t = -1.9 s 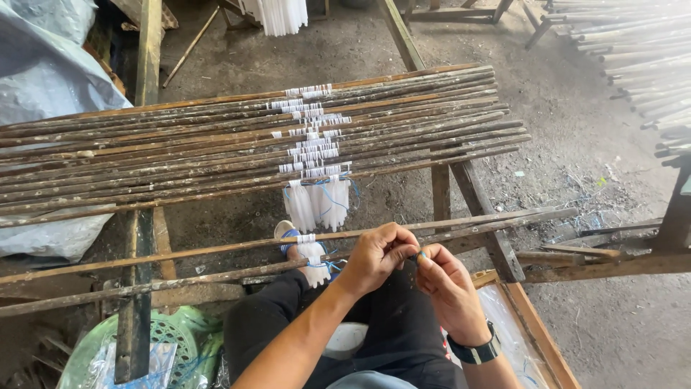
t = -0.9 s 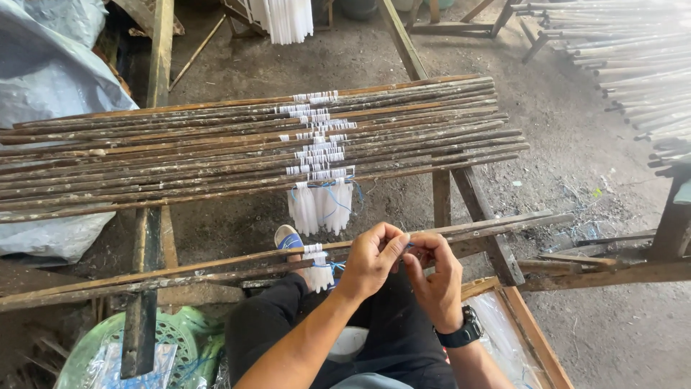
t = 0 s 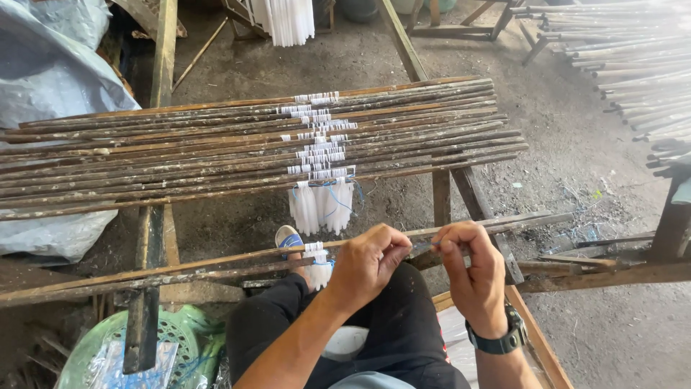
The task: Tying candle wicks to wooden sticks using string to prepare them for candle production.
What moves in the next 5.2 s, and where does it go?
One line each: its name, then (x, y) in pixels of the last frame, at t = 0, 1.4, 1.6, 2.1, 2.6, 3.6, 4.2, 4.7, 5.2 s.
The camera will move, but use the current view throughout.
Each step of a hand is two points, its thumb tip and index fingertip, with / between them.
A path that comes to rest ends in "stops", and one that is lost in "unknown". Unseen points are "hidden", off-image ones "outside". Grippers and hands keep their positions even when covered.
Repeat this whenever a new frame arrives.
thin light-brown stick with candles: (281, 251) (278, 237) (280, 236) (298, 230) (303, 226) (318, 226) (325, 227) (323, 229) (315, 208)
dark stick with candles: hidden hidden hidden hidden hidden (307, 179) (312, 185) (317, 164) (298, 97)
brown stick with tied candles: (289, 186) (289, 186) (289, 186) (289, 186) (289, 186) (289, 186) (301, 196) (308, 201) (308, 199)
piece of blue string: (419, 249) (361, 220) (380, 220) (371, 221) (384, 220) stops
bundle of white candles: hidden (342, 239) (344, 238) (357, 237) stops
left hand: (409, 247)/(405, 251) (299, 230)/(287, 227) (314, 255)/(305, 252) (326, 256)/(328, 238) (270, 229)/(265, 208) (271, 198)/(264, 187) (279, 194)/(273, 185) (281, 170)/(273, 165) (120, 161)/(91, 167)
right hand: (448, 240)/(444, 246) (392, 196)/(389, 182) (417, 204)/(413, 192) (405, 206)/(403, 195) (429, 212)/(429, 200) (419, 216)/(424, 205) (421, 219)/(425, 197) (424, 222)/(426, 191) (415, 203)/(417, 180)

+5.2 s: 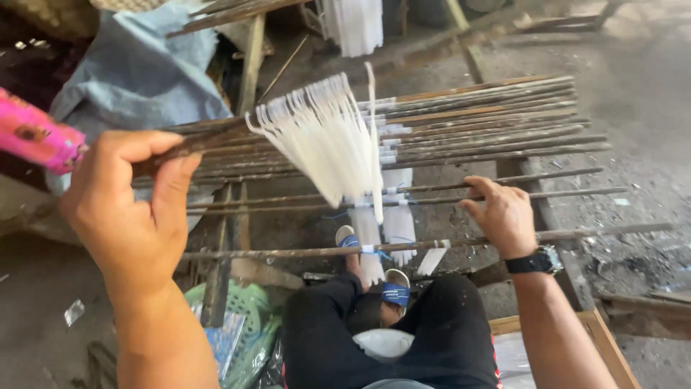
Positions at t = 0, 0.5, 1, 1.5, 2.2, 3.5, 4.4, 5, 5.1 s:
thin light-brown stick with candles: (362, 203) (357, 182) (342, 179) stops
dark stick with candles: (324, 95) (326, 312) (343, 283) (361, 244) (350, 237) stops
brown stick with tied candles: (356, 194) (347, 180) hidden hidden hidden hidden hidden hidden hidden
small bunch of white candles: hidden hidden hidden hidden hidden (391, 253) (383, 263) (390, 268) (390, 267)
left hand: (188, 143)/(171, 147) (239, 306)/(232, 292) (301, 279)/(292, 280) (314, 251)/(308, 248) (314, 240)/(309, 235) (323, 245)/(312, 241) stops
right hand: (464, 204)/(467, 181) (455, 183)/(460, 156) (488, 293)/(500, 259) (487, 228)/(473, 217) (473, 234)/(461, 225) (404, 252)/(408, 253) (397, 271)/(386, 262) (392, 276)/(387, 264) (390, 275)/(386, 264)

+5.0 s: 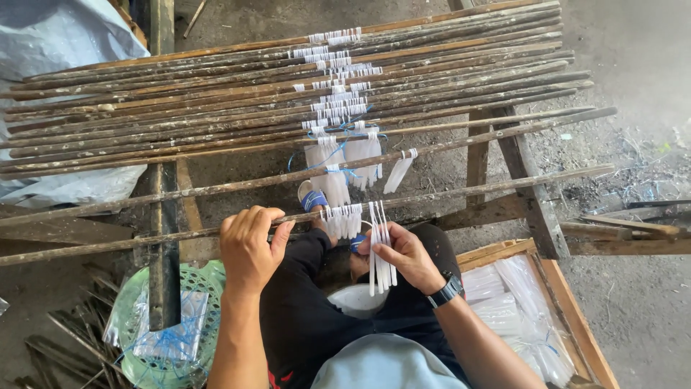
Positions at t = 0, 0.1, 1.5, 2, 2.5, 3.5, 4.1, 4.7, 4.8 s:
small bunch of white candles: (381, 251) (381, 250) (426, 206) (426, 206) (426, 206) (405, 216) (437, 232) stops
left hand: (293, 222)/(281, 217) (293, 222)/(281, 217) (294, 220)/(280, 215) (293, 220)/(281, 216) (294, 221)/(282, 216) (294, 219)/(281, 216) (297, 223)/(281, 222) (291, 189)/(283, 178) (295, 194)/(285, 183)
right hand: (373, 246)/(367, 233) (371, 246)/(366, 234) (365, 219)/(375, 217) (362, 225)/(364, 219) (374, 217)/(371, 216) (401, 226)/(396, 215) (463, 203)/(459, 195) (438, 179)/(447, 167) (437, 175)/(457, 158)

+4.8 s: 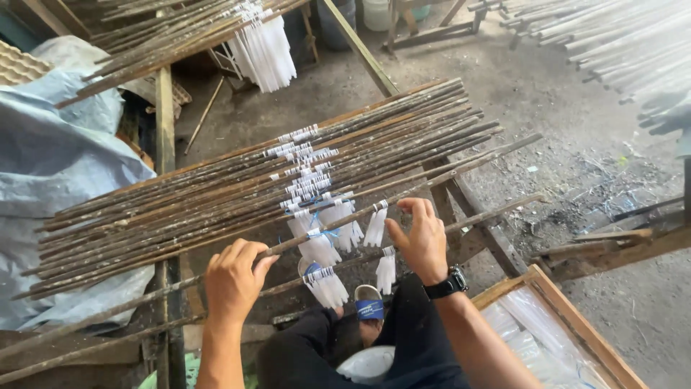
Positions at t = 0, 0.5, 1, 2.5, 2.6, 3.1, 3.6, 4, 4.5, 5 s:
wax-speckled stick with candles: (299, 240) (306, 229) (313, 223) (290, 242) (285, 243) (288, 253) stops
small bunch of white candles: (376, 225) (403, 190) (397, 206) (612, 158) (635, 184) (553, 265) (543, 266) (539, 260) (541, 260) (565, 253)
left hand: (275, 260)/(265, 253) (285, 249)/(270, 248) (280, 250)/(268, 249) (263, 258)/(256, 258) (262, 256)/(252, 255) (299, 283)/(286, 275) (300, 289)/(283, 289) (297, 296)/(281, 294) (295, 291)/(278, 291) (302, 293)/(282, 288)
right hand: (388, 222)/(401, 206) (389, 187)/(406, 183) (411, 175)/(414, 177) outside outside (591, 207)/(593, 213) (578, 206)/(579, 213) (587, 201)/(585, 208) (589, 202)/(588, 208) (604, 187)/(604, 194)

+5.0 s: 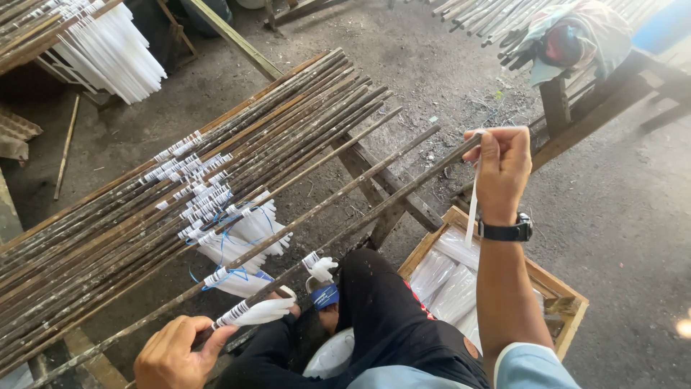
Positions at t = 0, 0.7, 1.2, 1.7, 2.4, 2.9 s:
dark stick with candles: (232, 313) (220, 318) (209, 317) (224, 304) (231, 303) (227, 310)
small bunch of white candles: (474, 194) (454, 184) (480, 188) (359, 245) (331, 238) (314, 260)
small bunch of white candles: (320, 267) (320, 267) (320, 267) (320, 267) (320, 267) (293, 292)
left hand: (233, 325)/(208, 328) (208, 334)/(197, 338) (200, 336)/(185, 333) (228, 316)/(207, 320) (240, 305)/(214, 315) (242, 310)/(215, 319)
right hand: (488, 129)/(489, 136) (480, 115)/(478, 109) (491, 107)/(474, 92) (347, 207)/(317, 205) (313, 251)/(307, 240) (302, 264)/(296, 246)

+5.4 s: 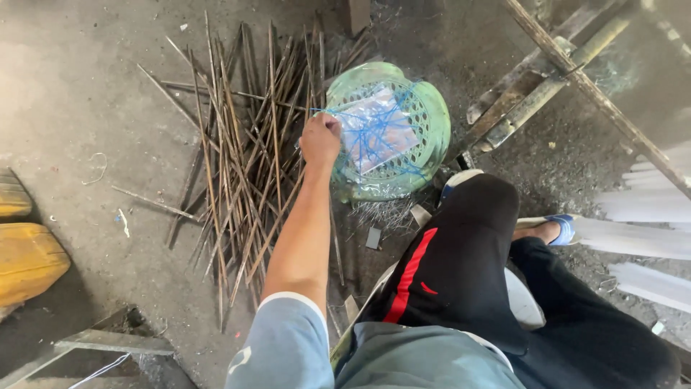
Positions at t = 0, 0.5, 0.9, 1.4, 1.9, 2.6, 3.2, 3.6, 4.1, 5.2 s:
piece of blue string: (337, 116) (335, 96) (348, 103) outside outside outside outside outside outside outside
left hand: (338, 128)/(335, 128) (330, 103)/(328, 112) (351, 72)/(340, 82) (620, 378)/(613, 382) outside outside (557, 358)/(562, 351) outside outside outside

